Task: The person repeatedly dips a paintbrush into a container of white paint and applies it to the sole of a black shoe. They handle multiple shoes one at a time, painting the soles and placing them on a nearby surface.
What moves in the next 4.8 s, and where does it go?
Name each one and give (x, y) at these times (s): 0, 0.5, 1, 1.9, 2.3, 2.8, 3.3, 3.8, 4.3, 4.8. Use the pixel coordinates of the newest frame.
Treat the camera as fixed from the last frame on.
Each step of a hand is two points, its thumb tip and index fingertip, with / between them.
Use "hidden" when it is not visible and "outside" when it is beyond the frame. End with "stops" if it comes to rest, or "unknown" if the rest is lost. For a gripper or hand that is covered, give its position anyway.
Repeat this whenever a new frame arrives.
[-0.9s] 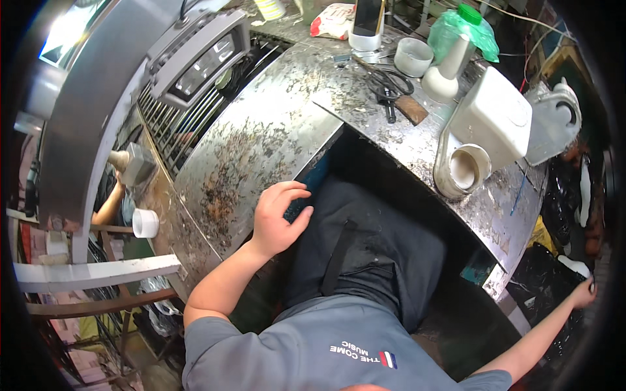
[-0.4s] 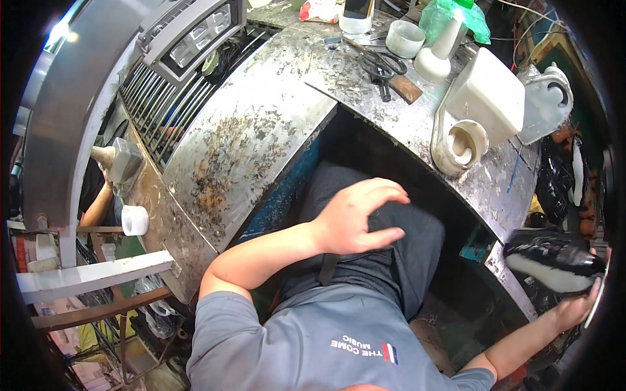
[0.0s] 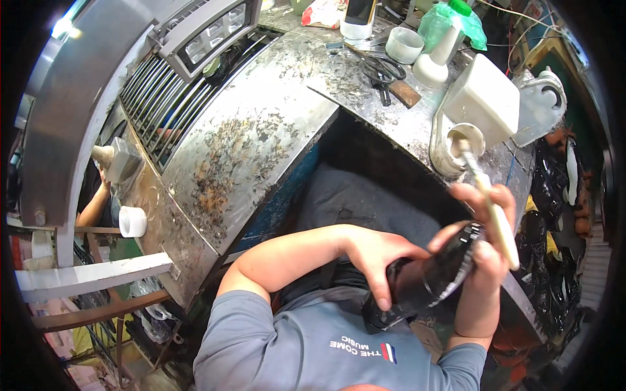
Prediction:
black shoe with white sole: (425, 281) (349, 246) (333, 228) (372, 240) (375, 242) (371, 221) (359, 221) (358, 222) (370, 230) (371, 231)
paintbrush with cream handle: (486, 198) (513, 178) (500, 168) (463, 232) (469, 225) (469, 276) (476, 289) (498, 263) (481, 250) (460, 252)
left hand: (381, 312)/(428, 274) (328, 286)/(359, 248) (338, 274)/(348, 229) (348, 254)/(387, 261) (348, 264)/(389, 269) (351, 199)/(375, 194) (355, 203)/(365, 155) (362, 278)/(376, 233) (362, 289)/(377, 250) (363, 263)/(373, 242)
right hand: (485, 245)/(491, 182) (493, 165)/(494, 166) (488, 160)/(491, 154) (453, 235)/(455, 218) (459, 226)/(454, 213) (458, 282)/(455, 269) (466, 300)/(470, 282) (487, 269)/(493, 248) (470, 252)/(468, 234) (449, 251)/(451, 243)

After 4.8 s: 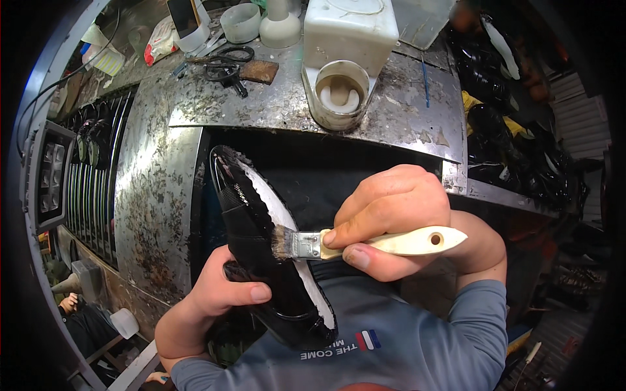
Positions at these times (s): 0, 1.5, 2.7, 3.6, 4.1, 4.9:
black shoe with white sole: (269, 249) (261, 248) (254, 247) (245, 290) (259, 288) (135, 196)
paintbrush with cream handle: (362, 243) (368, 182) (383, 288) (339, 248) (340, 233) (389, 160)
left hand: (268, 291)/(284, 254) (238, 271)/(261, 235) (205, 230)/(243, 211) (280, 235)/(330, 233) (298, 246)/(348, 252) (138, 213)/(129, 192)
right hand: (346, 248)/(340, 240) (346, 194)/(345, 170) (358, 297)/(352, 288) (326, 271)/(322, 273) (332, 254)/(332, 247) (400, 169)/(383, 154)

